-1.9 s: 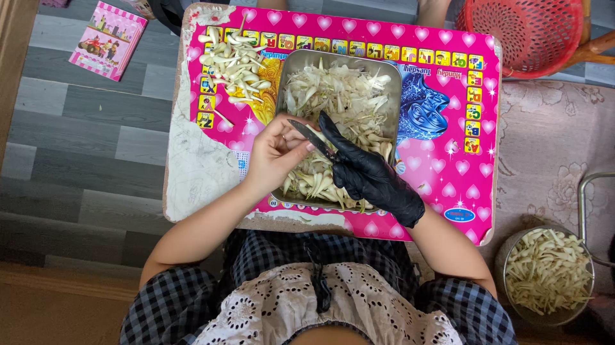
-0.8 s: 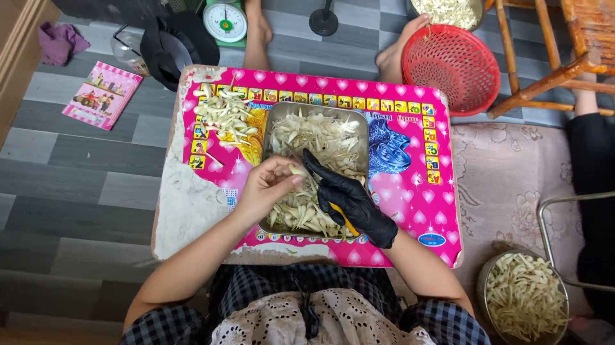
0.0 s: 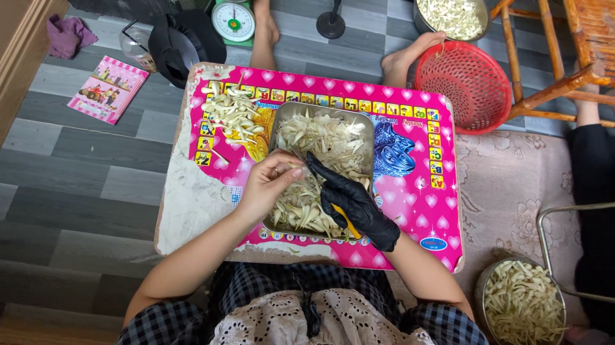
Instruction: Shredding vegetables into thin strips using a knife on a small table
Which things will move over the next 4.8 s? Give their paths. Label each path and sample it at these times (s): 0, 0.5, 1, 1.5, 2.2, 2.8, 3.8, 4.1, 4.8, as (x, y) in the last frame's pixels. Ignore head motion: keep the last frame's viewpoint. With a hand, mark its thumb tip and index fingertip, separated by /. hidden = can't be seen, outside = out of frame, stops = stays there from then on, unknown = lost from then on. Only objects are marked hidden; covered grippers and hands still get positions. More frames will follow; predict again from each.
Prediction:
yellow-handled knife: (327, 196) (341, 188) (337, 197) (346, 188) (330, 197) (335, 193) (325, 201) (327, 199) (344, 174)
small white scallion bulb: (297, 170) (292, 158) (302, 168) (301, 164) (300, 172) (310, 176) (305, 179) (305, 183) (313, 193)
left hand: (300, 171)/(302, 164) (286, 159)/(288, 149) (296, 170)/(298, 162) (297, 171)/(296, 165) (300, 177)/(279, 146) (313, 183)/(309, 177) (305, 183)/(306, 181) (308, 186)/(310, 184) (316, 195)/(330, 179)
right hand: (323, 192)/(313, 167) (338, 178)/(332, 150) (334, 193)/(322, 157) (341, 181)/(336, 143) (328, 197)/(317, 166) (334, 192)/(317, 171) (323, 206)/(311, 176) (323, 203)/(310, 173) (340, 174)/(329, 148)

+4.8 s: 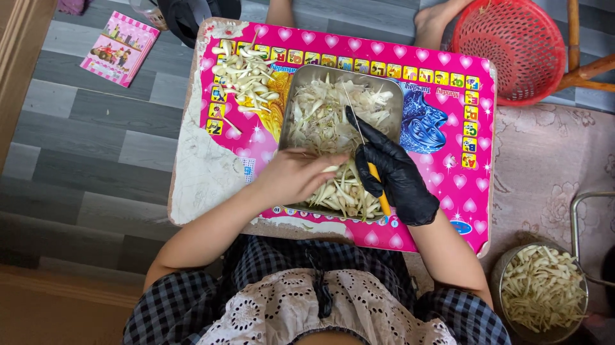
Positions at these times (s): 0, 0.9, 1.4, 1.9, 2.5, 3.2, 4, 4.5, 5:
yellow-handled knife: (366, 149) (360, 147) (363, 145) (365, 146) (363, 162) (347, 172) stops
small white scallion bulb: (330, 169) (236, 71) hidden hidden hidden hidden hidden hidden hidden
small white scallion bulb: hidden hidden hidden hidden (329, 148) (328, 163) (330, 147) (320, 150) (321, 152)
left hand: (332, 171)/(349, 154) (242, 74)/(236, 52) (256, 82)/(239, 57) (347, 183)/(350, 162) (327, 151)/(333, 145) (333, 164)/(335, 163) (324, 155)/(330, 143) (323, 155)/(327, 152) (323, 156)/(323, 159)
right hand: (361, 149)/(351, 119) (361, 150)/(350, 122) (360, 147)/(356, 108) (362, 150)/(357, 113) (360, 161)/(351, 120) (341, 174)/(339, 148) (344, 174)/(338, 135) (340, 175)/(335, 136) (343, 178)/(340, 144)

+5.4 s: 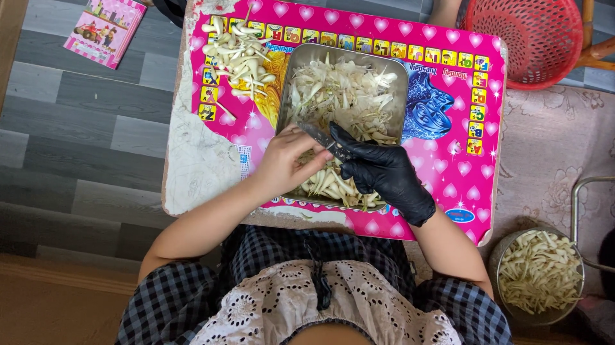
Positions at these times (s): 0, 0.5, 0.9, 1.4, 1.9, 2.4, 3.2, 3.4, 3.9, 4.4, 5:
yellow-handled knife: (346, 159) (373, 135) (352, 161) (347, 164) (345, 163) (352, 163) (352, 148) (351, 145) (359, 147) (368, 149) (378, 137)
small white scallion bulb: (321, 148) (335, 148) (325, 143) (323, 145) (324, 146) (317, 133) (257, 60) (238, 50) hidden hidden hidden
left hand: (330, 152)/(322, 156) (335, 153)/(338, 150) (328, 145)/(328, 136) (327, 147)/(323, 142) (325, 148)/(325, 149) (319, 139)/(315, 124) (251, 64)/(248, 64) (235, 52)/(231, 50) (261, 73)/(268, 75) (351, 151)/(350, 151) (338, 139)/(346, 131)
right hand: (341, 166)/(339, 138) (363, 141)/(367, 114) (352, 166)/(341, 125) (346, 168)/(330, 139) (347, 167)/(331, 142) (353, 162)/(340, 121) (350, 159)/(342, 118) (352, 156)/(342, 120) (345, 163)/(340, 113) (357, 164)/(345, 128) (376, 138)/(362, 112)

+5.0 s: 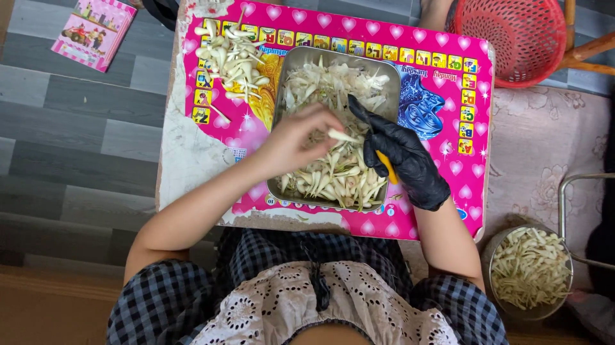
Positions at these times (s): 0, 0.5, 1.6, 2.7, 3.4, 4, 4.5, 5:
yellow-handled knife: (372, 139) (356, 147) (344, 158) (350, 148) (344, 150) (345, 155) (343, 156) (339, 149)
small white scallion bulb: (339, 136) (325, 120) (325, 146) (312, 120) (317, 130) (321, 129) (321, 135) (321, 139)
left hand: (333, 141)/(341, 133) (315, 126)/(318, 111) (330, 153)/(333, 148) (312, 119)/(315, 117) (316, 128)/(326, 127) (316, 128)/(327, 117) (321, 136)/(324, 139) (324, 138)/(322, 140)
right hand: (370, 139)/(356, 114) (351, 152)/(340, 115) (345, 169)/(337, 139) (346, 152)/(337, 111) (341, 157)/(336, 115) (340, 163)/(336, 119) (335, 167)/(336, 132) (331, 160)/(335, 128)

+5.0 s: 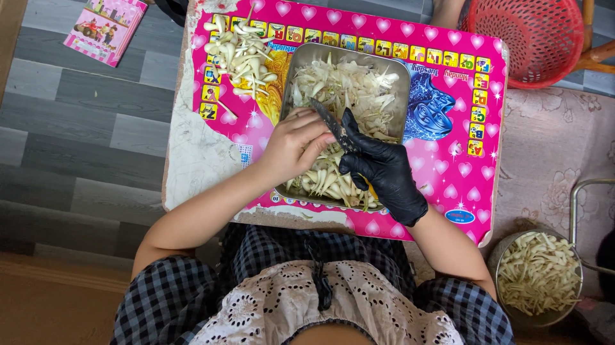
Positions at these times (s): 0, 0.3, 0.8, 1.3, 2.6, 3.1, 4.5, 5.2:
yellow-handled knife: (348, 148) (348, 145) (352, 150) (353, 142) (350, 164) (352, 161) (341, 160) (352, 162)
small white scallion bulb: (330, 137) (332, 137) (335, 138) (341, 149) (332, 145) (334, 146) (326, 142) (333, 146)
left hand: (333, 136)/(331, 138) (337, 138)/(337, 136) (329, 134)/(328, 147) (341, 146)/(349, 148) (323, 138)/(339, 139) (331, 142)/(334, 153) (331, 140)/(330, 132) (337, 148)/(331, 142)
right hand: (339, 159)/(344, 126) (341, 159)/(345, 125) (347, 163)/(345, 122) (350, 154)/(351, 124) (345, 171)/(336, 130) (354, 166)/(342, 137) (344, 174)/(340, 135) (352, 163)/(339, 133)

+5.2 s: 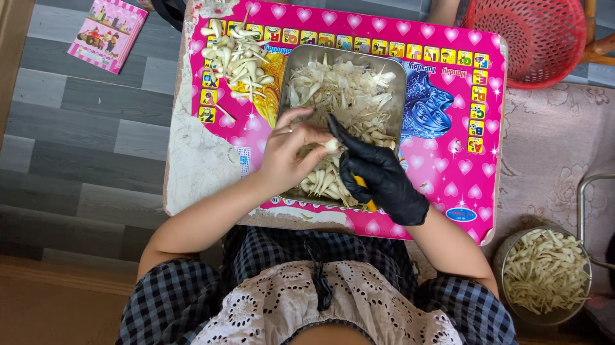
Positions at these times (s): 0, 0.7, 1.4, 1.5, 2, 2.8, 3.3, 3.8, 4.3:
yellow-handled knife: (348, 161) (368, 137) (359, 135) (357, 134) (367, 131) (370, 124) (368, 126) (358, 129) (336, 145)
small white scallion bulb: (330, 146) (314, 113) (221, 41) (222, 43) hidden hidden hidden hidden hidden
small white scallion bulb: hidden hidden hidden hidden hidden hidden hidden (336, 144) (311, 123)
left hand: (334, 147)/(327, 141) (308, 113)/(319, 125) (225, 44)/(215, 47) (228, 47)/(222, 51) (296, 111)/(308, 105) (303, 103)/(302, 88) (340, 161)/(338, 149) (332, 148)/(339, 134) (313, 122)/(321, 110)
right hand: (348, 162)/(335, 132) (365, 142)/(354, 106) (356, 140)/(349, 103) (356, 140)/(349, 103) (361, 131)/(355, 100) (365, 128)/(361, 99) (365, 127)/(361, 100) (353, 139)/(352, 110) (325, 155)/(331, 113)

